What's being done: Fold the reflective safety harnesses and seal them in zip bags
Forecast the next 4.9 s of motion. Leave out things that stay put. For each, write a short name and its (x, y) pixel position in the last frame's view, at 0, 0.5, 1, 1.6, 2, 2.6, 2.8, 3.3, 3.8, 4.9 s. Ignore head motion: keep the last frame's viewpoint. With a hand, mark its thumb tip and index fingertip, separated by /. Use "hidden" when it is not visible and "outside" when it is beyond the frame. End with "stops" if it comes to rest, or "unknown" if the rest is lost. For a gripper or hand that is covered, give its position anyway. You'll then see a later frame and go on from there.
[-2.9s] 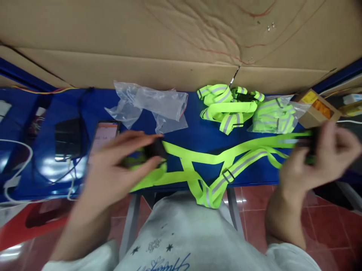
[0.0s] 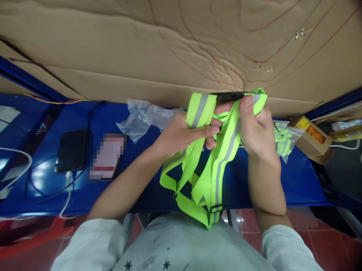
neon reflective safety harness: (210, 151) (206, 151) (213, 150) (208, 144) (204, 144) (211, 144) (211, 142) (209, 158) (206, 152) (197, 144)
left hand: (225, 129)/(221, 124) (224, 132)/(218, 127) (220, 154)/(227, 130) (211, 108)/(216, 106) (217, 121)/(214, 109) (223, 134)/(227, 128) (224, 133)/(228, 123) (224, 145)/(236, 142) (223, 128)/(232, 133) (209, 108)/(218, 115)

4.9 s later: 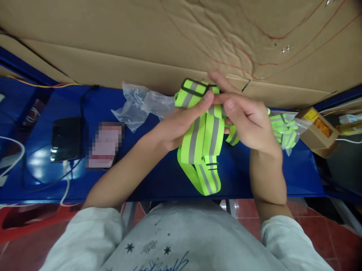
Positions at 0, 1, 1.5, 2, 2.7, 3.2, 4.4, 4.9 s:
neon reflective safety harness: (201, 134) (162, 86) (157, 83) (162, 89) (217, 110) (213, 119) (217, 123) (198, 123)
left hand: (216, 92)/(225, 102) (137, 46)/(162, 43) (134, 41)/(150, 42) (147, 47)/(156, 48) (232, 127)/(236, 125) (228, 121)/(231, 120) (222, 123)/(227, 118) (205, 103)/(214, 101)
right hand: (223, 105)/(202, 98) (165, 139)/(184, 112) (175, 133)/(186, 119) (183, 142)/(192, 128) (210, 110)/(217, 87) (219, 106)/(213, 86) (221, 109)/(218, 84) (219, 125)/(194, 86)

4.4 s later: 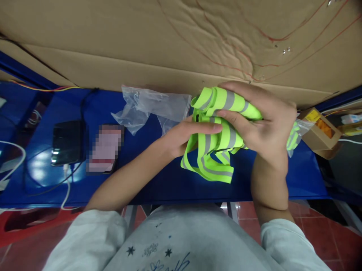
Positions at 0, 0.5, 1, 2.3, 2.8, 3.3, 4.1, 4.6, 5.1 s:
neon reflective safety harness: (217, 128) (198, 128) (216, 131) (225, 108) (194, 103) (214, 105) (194, 100) (205, 112) (239, 97)
left hand: (223, 128)/(227, 122) (205, 109)/(214, 105) (222, 152)/(228, 117) (229, 141)/(232, 135) (206, 113)/(211, 102) (207, 128)/(210, 115) (207, 113)/(200, 82) (216, 140)/(224, 86) (199, 128)/(187, 80)
right hand: (221, 114)/(218, 89) (219, 130)/(194, 93) (218, 152)/(209, 106) (220, 118)/(230, 69) (214, 129)/(188, 102) (204, 119)/(208, 92) (225, 94)/(219, 91) (205, 106)/(199, 93) (244, 91)/(234, 84)

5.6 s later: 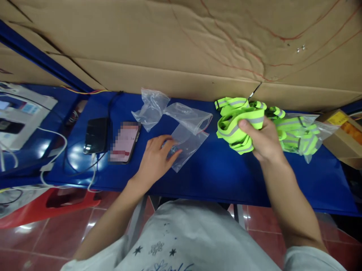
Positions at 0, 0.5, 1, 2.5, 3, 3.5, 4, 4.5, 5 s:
neon reflective safety harness: (239, 126) (234, 137) (222, 141) (216, 146) (224, 143) (213, 107) (213, 113) (205, 114) (211, 120)
clear zip bag: (189, 118) (198, 123) (187, 133) (184, 139) (187, 136) (171, 112) (171, 116) (162, 117) (183, 130)
clear zip bag: (187, 145) (180, 160) stops
left hand: (178, 152)/(178, 146) (203, 140)/(219, 110) (210, 149)/(219, 121) (207, 148)/(219, 126) (218, 144)/(231, 120) (206, 111)/(213, 70) (210, 121)/(228, 90) (220, 122)/(235, 84) (211, 129)/(233, 90)
right hand: (236, 122)/(239, 116) (235, 126)/(233, 123) (214, 137)/(220, 128) (212, 144)/(207, 144) (236, 135)/(223, 131) (206, 100)/(205, 96) (210, 107)/(211, 98) (210, 119)/(206, 110) (212, 116)/(216, 111)

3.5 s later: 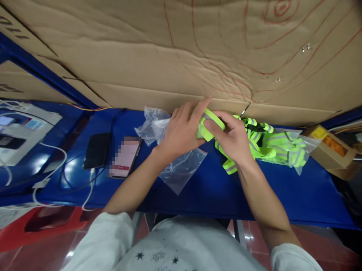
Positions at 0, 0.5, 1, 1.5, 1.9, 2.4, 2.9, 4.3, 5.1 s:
neon reflective safety harness: (209, 126) (209, 130) (203, 132) (208, 137) (203, 142) (194, 157) (193, 150) (197, 146) (197, 147)
clear zip bag: (173, 129) (173, 132) (165, 134) (183, 145) (196, 152) (195, 153) (194, 146) (197, 141) (197, 143)
left hand: (203, 128)/(209, 97) (208, 137)/(221, 111) (216, 138)/(227, 109) (208, 144)/(225, 113) (212, 144)/(222, 115) (217, 146)/(213, 123) (194, 146)/(201, 138) (194, 133)/(192, 131) (193, 135)/(192, 135)
right hand: (204, 121)/(203, 117) (207, 125)/(208, 118) (207, 137)/(204, 129) (209, 133)/(212, 129) (206, 135)/(207, 134) (196, 157)/(208, 151) (209, 149)/(208, 150) (214, 136)/(218, 134) (218, 136)/(218, 137)

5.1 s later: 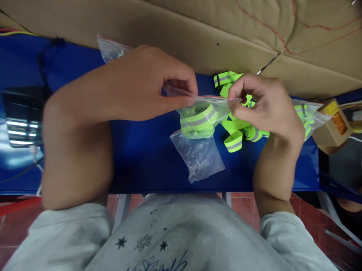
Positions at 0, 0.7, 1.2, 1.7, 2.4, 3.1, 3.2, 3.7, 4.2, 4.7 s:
neon reflective safety harness: (199, 120) (200, 123) (201, 124) (199, 124) (208, 125) (209, 125) (209, 125) (207, 124) (205, 121) (205, 116)
clear zip bag: (201, 114) (201, 116) (202, 116) (200, 115) (209, 117) (209, 117) (210, 116) (208, 117) (206, 113) (205, 108)
left hand: (196, 100)/(192, 101) (209, 103)/(208, 106) (208, 103)/(209, 104) (199, 90)/(191, 96) (209, 92)/(202, 99) (207, 94)/(209, 97) (212, 94)/(210, 94) (209, 100)/(210, 101) (199, 92)/(199, 92) (199, 79)/(202, 80)
right hand: (231, 106)/(234, 107) (222, 110)/(225, 107) (221, 109)/(227, 108) (219, 108)/(224, 107) (223, 108)/(226, 109) (222, 108)/(224, 107) (222, 108)/(225, 108) (214, 112)/(217, 109) (227, 103)/(229, 109) (223, 96)/(221, 99)

